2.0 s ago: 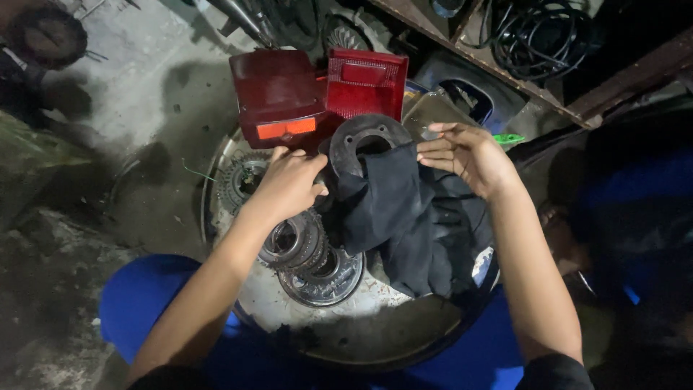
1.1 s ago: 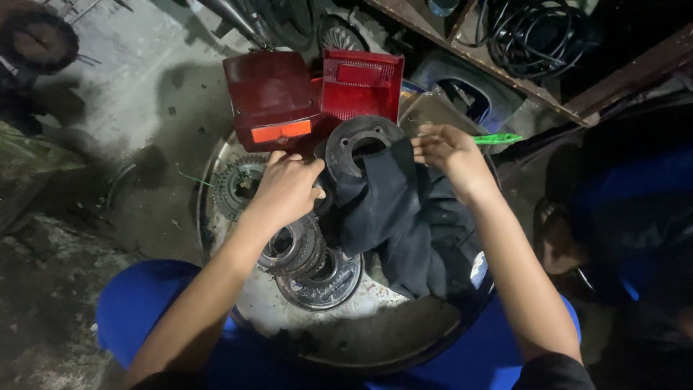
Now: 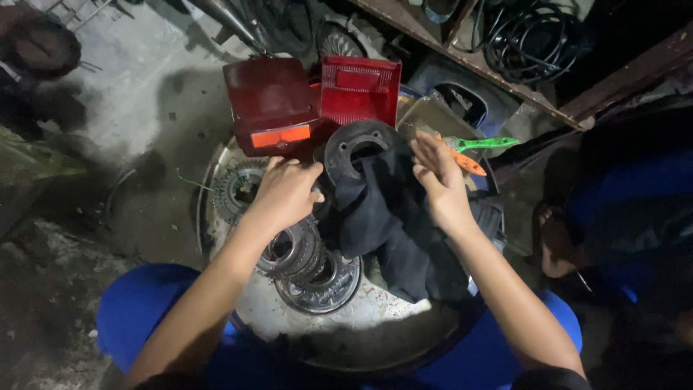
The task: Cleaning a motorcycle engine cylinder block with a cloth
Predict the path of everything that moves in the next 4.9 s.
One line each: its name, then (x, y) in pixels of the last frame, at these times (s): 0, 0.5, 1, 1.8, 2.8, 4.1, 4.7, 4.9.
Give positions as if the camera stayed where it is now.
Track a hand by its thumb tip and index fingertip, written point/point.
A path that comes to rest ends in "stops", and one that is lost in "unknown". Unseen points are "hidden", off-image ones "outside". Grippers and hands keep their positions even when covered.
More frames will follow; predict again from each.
right hand: (417, 167)/(420, 134) (420, 182)/(414, 161) (417, 159)/(410, 156) (415, 158)/(411, 158) (413, 141)/(409, 142) (420, 156)/(410, 150) (426, 163)/(411, 152) (427, 169)/(414, 151)

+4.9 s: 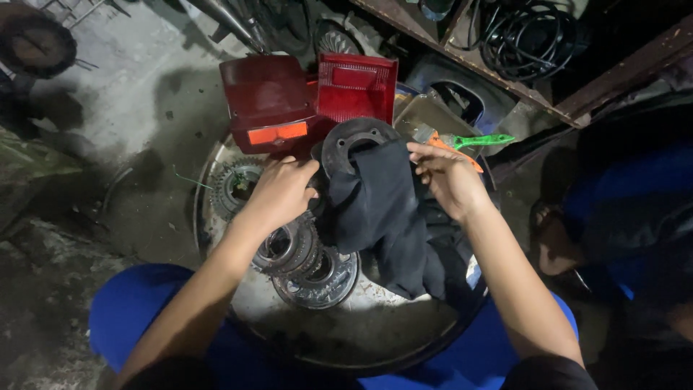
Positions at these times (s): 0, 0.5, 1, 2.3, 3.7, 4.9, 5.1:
right hand: (424, 165)/(411, 147) (413, 165)/(410, 151) (413, 150)/(410, 150) (409, 164)/(410, 157) (412, 150)/(408, 147) (416, 166)/(405, 144) (416, 165)/(405, 138)

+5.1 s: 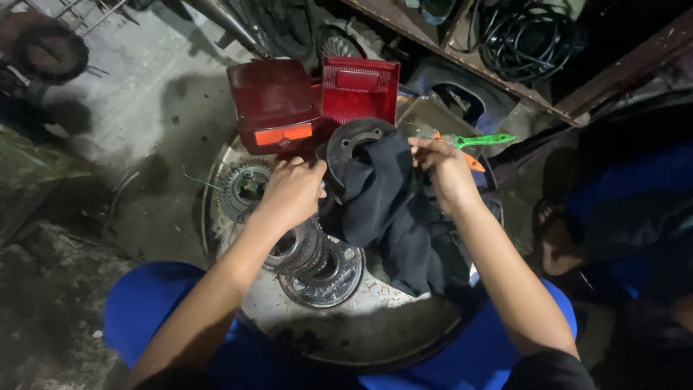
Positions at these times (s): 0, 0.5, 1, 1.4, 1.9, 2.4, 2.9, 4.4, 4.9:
right hand: (419, 165)/(408, 139) (421, 175)/(409, 143) (426, 182)/(412, 153) (423, 167)/(408, 147) (424, 182)/(411, 161) (420, 177)/(411, 154) (401, 194)/(411, 165) (393, 200)/(409, 163) (405, 185)/(412, 154)

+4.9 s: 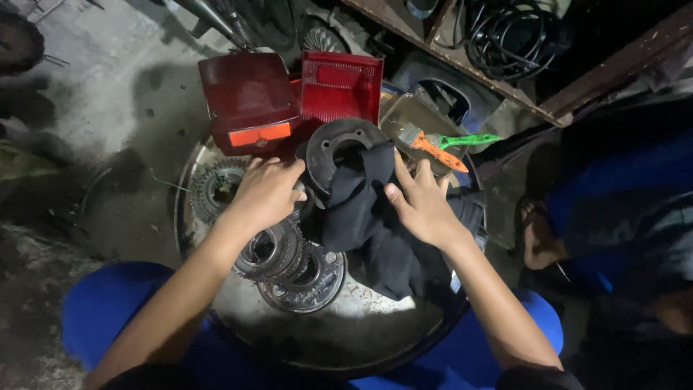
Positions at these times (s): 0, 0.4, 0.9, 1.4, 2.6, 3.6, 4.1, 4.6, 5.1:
dark grey cleaning cloth: (394, 219) (394, 220) (395, 219) (401, 224) (399, 225) (404, 229) (404, 231) (405, 231) (397, 233)
left hand: (300, 196)/(303, 167) (297, 194)/(303, 168) (294, 190)/(302, 167) (296, 191)/(299, 170) (326, 224)/(312, 205) (323, 229)/(314, 203) (317, 230)/(318, 198) (316, 229)/(318, 201) (318, 228)/(320, 204)
right hand: (388, 187)/(395, 153) (386, 197)/(393, 161) (387, 192)/(391, 155) (364, 234)/(391, 208) (349, 240)/(383, 214) (324, 273)/(346, 225) (324, 266)/(337, 212) (330, 267)/(340, 210) (370, 215)/(372, 191)

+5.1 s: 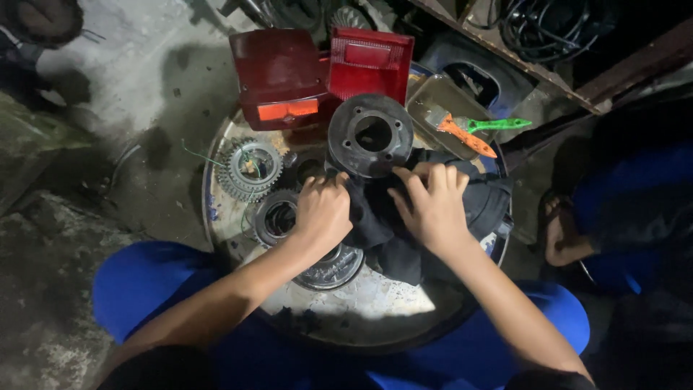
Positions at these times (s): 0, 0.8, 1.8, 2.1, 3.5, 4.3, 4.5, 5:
dark grey cleaning cloth: (422, 212) (412, 212) (418, 197) (418, 198) (418, 213) stops
left hand: (341, 206)/(343, 182) (337, 205)/(342, 179) (339, 201)/(336, 189) (337, 200)/(334, 185) (341, 195)/(325, 176) (335, 190)/(321, 169) stops
right hand: (395, 194)/(399, 168) (411, 150)/(412, 138) (391, 216)/(364, 181) (397, 213)/(369, 182) (423, 193)/(412, 168) (403, 203)/(409, 164) (398, 205)/(408, 170) (392, 204)/(395, 182)

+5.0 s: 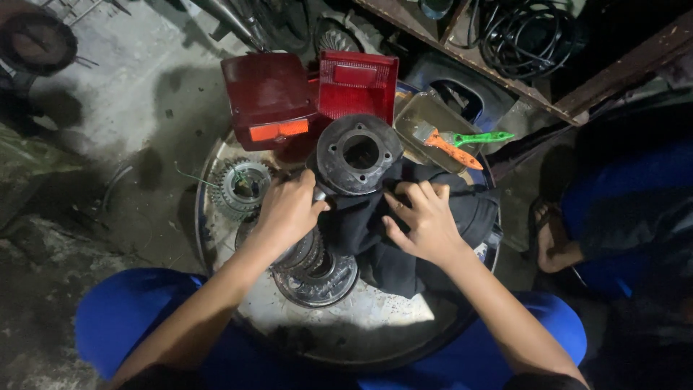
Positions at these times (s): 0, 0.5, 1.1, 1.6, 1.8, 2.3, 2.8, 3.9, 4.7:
right hand: (383, 219)/(385, 197) (380, 222)/(380, 200) (380, 240)/(375, 199) (383, 230)/(378, 197) (378, 229)/(375, 203) (384, 221)/(373, 200) (400, 204)/(391, 188) (415, 173)/(404, 164) (408, 139)/(400, 144)

